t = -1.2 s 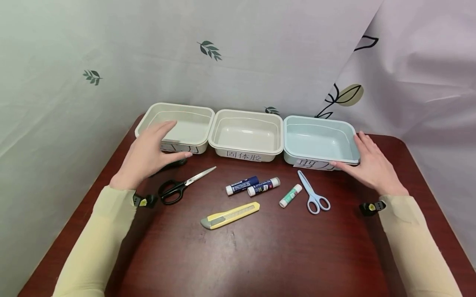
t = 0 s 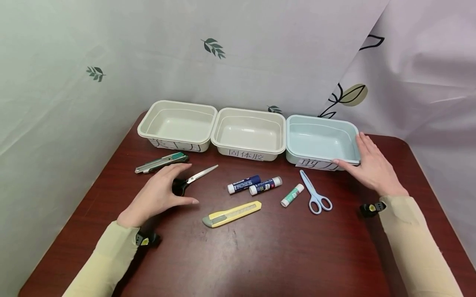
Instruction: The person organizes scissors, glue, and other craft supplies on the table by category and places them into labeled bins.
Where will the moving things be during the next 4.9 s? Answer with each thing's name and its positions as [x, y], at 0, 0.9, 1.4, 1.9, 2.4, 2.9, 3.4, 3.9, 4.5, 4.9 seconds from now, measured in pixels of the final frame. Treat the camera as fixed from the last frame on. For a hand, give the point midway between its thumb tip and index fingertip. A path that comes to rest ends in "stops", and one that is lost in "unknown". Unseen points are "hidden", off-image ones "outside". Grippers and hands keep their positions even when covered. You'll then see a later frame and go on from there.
yellow utility knife: [232, 214] [232, 214] [232, 214] [233, 214] [233, 214] [234, 213] [219, 176] [198, 140] [185, 124] [181, 118]
left hand: [189, 185] [211, 201] [221, 215] [219, 219] [219, 220] [219, 217] [204, 183] [183, 147] [168, 130] [163, 122]

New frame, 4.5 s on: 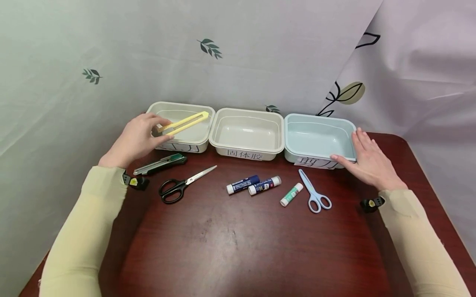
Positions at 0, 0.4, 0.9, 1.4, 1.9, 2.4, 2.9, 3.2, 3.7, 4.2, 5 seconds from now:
left hand: [165, 131] [161, 124] [164, 125] [165, 119] [165, 119] [161, 128] [156, 134] [154, 140] [155, 156] [151, 165] [150, 166]

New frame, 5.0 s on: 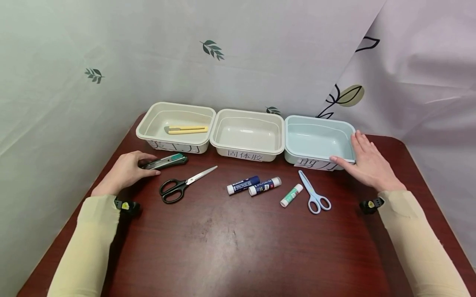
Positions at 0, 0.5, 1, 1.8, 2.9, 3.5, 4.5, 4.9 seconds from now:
green and black utility knife: [161, 163] [162, 162] [162, 162] [166, 163] [176, 159] [182, 155] [181, 132] [175, 119]
left hand: [151, 166] [151, 166] [152, 167] [154, 167] [164, 163] [171, 159] [168, 136] [162, 122]

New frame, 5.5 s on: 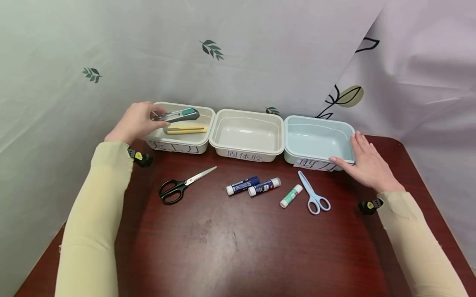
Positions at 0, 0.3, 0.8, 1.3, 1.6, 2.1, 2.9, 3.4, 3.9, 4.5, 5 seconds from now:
green and black utility knife: [174, 116] [176, 122] [180, 128] [180, 137] stops
left hand: [162, 117] [162, 124] [166, 122] [166, 115] [167, 115] [176, 121] [198, 140] [219, 157] [232, 173] [237, 181] [239, 186]

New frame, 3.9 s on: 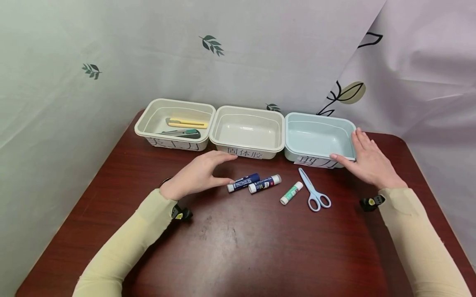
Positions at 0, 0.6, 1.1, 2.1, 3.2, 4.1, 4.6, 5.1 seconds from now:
blue glue stick with blue cap: [243, 182] [243, 182] [243, 182] [245, 181] [244, 178] [252, 162] [261, 141] [267, 130]
left hand: [232, 170] [237, 178] [239, 183] [241, 185] [241, 181] [249, 162] [257, 145] [264, 132]

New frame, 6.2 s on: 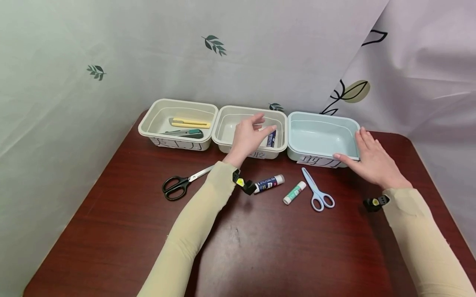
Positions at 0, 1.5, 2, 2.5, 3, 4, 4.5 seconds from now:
blue glue stick with white ends: [268, 184] [268, 184] [268, 184] [268, 184] [269, 183] [276, 192] [276, 192]
left hand: [267, 118] [268, 137] [265, 153] [264, 169] [272, 181] [276, 194] [276, 195]

